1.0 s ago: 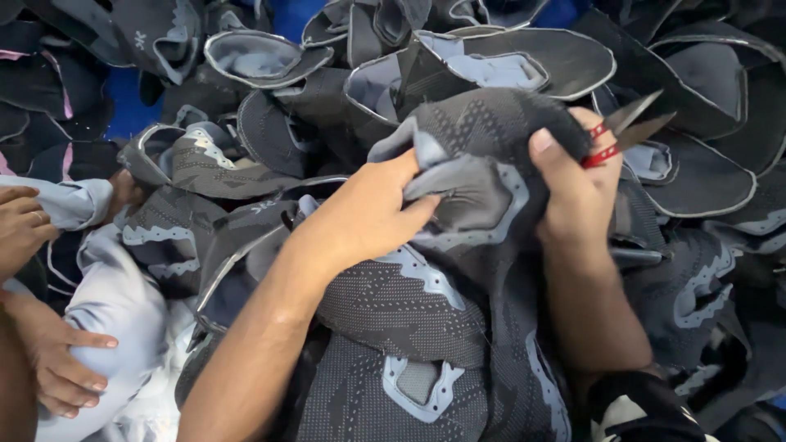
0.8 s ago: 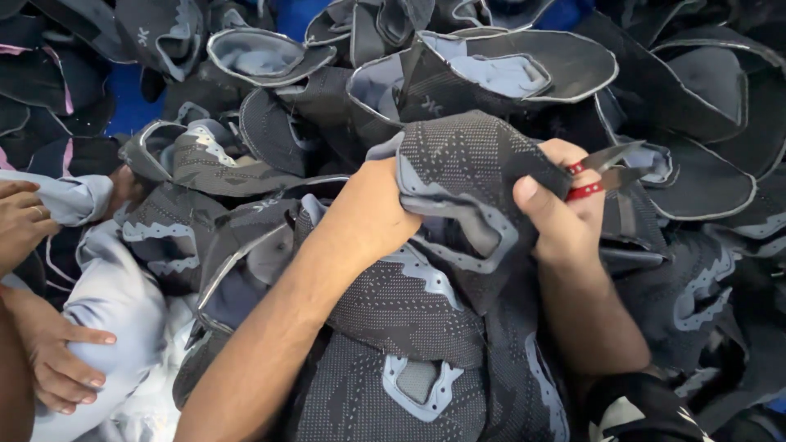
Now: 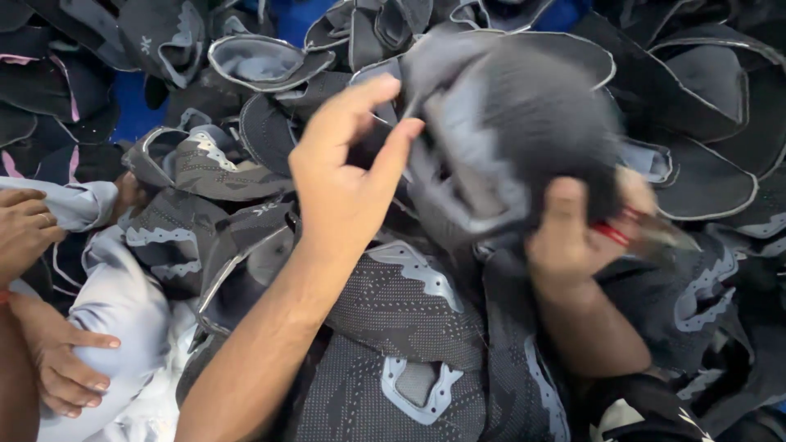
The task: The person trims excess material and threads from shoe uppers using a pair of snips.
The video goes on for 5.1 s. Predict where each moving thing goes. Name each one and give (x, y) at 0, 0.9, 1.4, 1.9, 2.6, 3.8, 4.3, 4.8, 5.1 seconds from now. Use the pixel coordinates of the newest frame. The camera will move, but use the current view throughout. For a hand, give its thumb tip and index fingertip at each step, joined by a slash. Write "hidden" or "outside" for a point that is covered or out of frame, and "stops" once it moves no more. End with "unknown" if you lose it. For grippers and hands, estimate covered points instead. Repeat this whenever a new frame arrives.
dark gray shoe upper with gray tongue: (506, 141) (437, 135) (460, 155) (449, 180) (442, 181) (446, 183) (443, 178) (442, 179) (434, 179)
red-handled thread snips: (639, 231) (543, 158) (535, 179) (594, 148) (476, 172) (519, 165) (703, 140) (506, 170) (503, 175)
left hand: (415, 127)/(388, 87) (369, 121)/(406, 102) (415, 147)/(350, 65) (421, 136)/(418, 174) (402, 134)/(413, 169) (405, 129)/(417, 161) (384, 122)/(394, 153) (383, 124)/(388, 161) (372, 120)/(401, 127)
right hand: (557, 178)/(587, 161) (499, 166)/(511, 112) (499, 155)/(488, 150) (631, 176)/(566, 151) (456, 184)/(485, 172) (489, 173)/(505, 135) (773, 164)/(667, 107) (511, 179)/(516, 185) (497, 184)/(509, 179)

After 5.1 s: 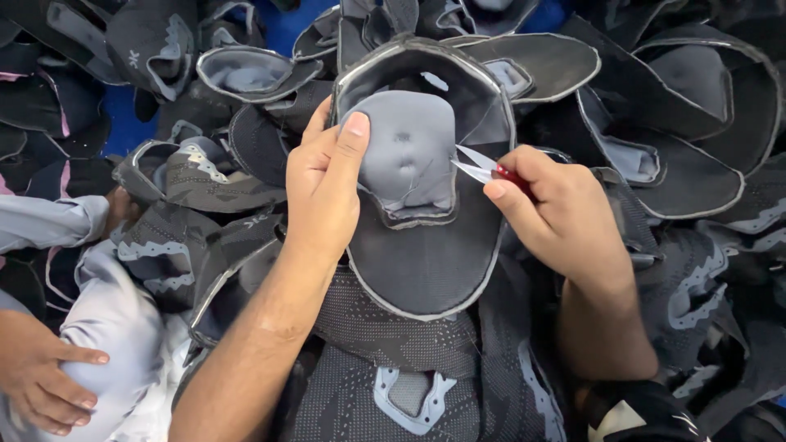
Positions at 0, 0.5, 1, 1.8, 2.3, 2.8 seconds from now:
dark gray shoe upper with gray tongue: (424, 179) (425, 183) (429, 184) (437, 187) stops
red-handled thread snips: (494, 173) (486, 179) (508, 177) (495, 173) (471, 184) (504, 180)
left hand: (360, 123)/(390, 129) (367, 126)/(392, 145) (381, 129)/(381, 174) (399, 142)/(404, 178) (390, 137)/(395, 172) (386, 131)/(391, 172)
right hand: (487, 182)/(499, 177) (466, 204)/(498, 168) (481, 193)/(516, 169) (482, 180)/(496, 183) (451, 202)/(488, 186) (474, 199)/(515, 182)

